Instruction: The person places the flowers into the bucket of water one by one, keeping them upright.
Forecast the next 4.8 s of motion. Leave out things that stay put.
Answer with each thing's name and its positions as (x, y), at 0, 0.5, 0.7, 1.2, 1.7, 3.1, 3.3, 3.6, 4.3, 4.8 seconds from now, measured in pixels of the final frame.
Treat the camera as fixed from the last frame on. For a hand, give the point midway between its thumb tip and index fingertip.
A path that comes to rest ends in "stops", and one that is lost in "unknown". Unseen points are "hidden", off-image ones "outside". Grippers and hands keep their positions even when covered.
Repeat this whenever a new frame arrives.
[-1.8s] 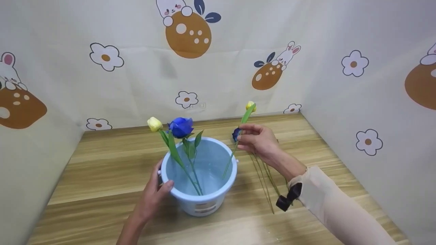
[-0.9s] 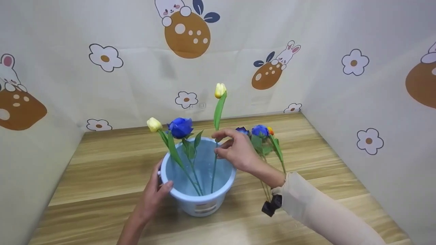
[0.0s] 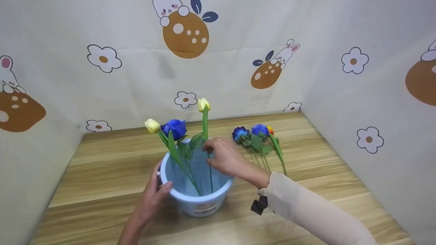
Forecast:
pale yellow tulip: (206, 136) (202, 140) stops
right hand: (202, 158) (199, 162) (197, 165) (197, 163) (203, 155) (252, 142) (255, 142) (264, 144) (277, 158) (279, 167)

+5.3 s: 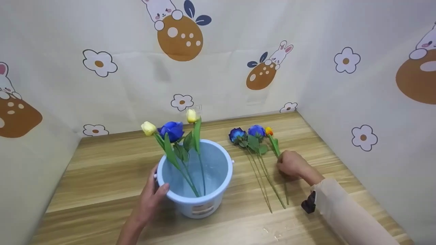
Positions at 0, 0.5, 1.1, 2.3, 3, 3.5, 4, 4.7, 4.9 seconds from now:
orange tulip: (279, 157) (279, 156) (282, 154) (277, 148) (256, 141) (250, 136) (243, 135) (234, 135) (232, 134)
right hand: (278, 169) (279, 168) (284, 166) (275, 158) (254, 153) (248, 148) (239, 144) (231, 144) (229, 145)

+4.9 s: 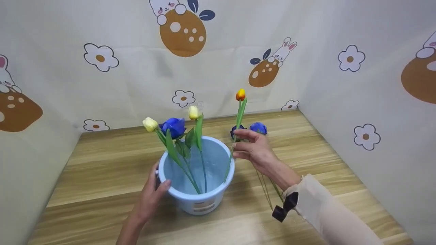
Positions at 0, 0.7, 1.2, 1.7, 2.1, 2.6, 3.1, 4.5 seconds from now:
orange tulip: (236, 131) (233, 132) (230, 134) (231, 132) (233, 128) (225, 127) (216, 130) (211, 141)
right hand: (231, 142) (226, 142) (225, 144) (223, 144) (223, 141) (216, 144) (209, 148) (207, 164)

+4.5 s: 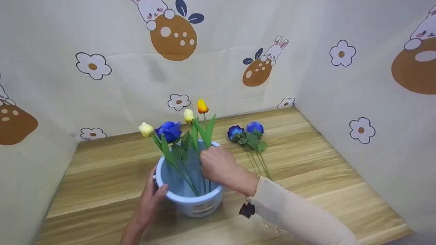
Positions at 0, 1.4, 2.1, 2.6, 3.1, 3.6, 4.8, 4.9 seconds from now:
right hand: (205, 166) (217, 142) (236, 144) (246, 151) (252, 158) (259, 158) (258, 164) (258, 164)

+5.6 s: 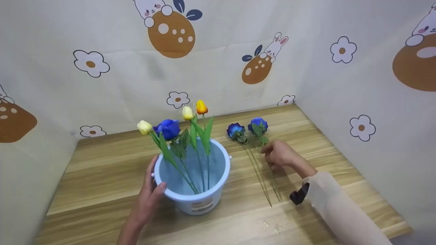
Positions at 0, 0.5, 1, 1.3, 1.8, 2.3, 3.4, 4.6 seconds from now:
bright blue rose: (264, 149) (264, 148) (261, 146) (257, 144) (254, 140) (249, 136) (234, 123) (216, 129)
right hand: (262, 158) (260, 155) (256, 149) (253, 146) (250, 140) (245, 135) (227, 131) (208, 147)

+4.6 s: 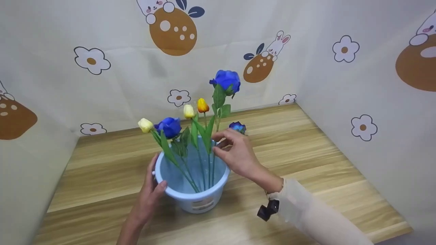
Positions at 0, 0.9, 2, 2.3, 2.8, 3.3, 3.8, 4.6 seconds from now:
bright blue rose: (217, 127) (209, 134) (213, 140) stops
right hand: (210, 146) (202, 152) (207, 162) (201, 162) (200, 158) (218, 145) (240, 141) (249, 146)

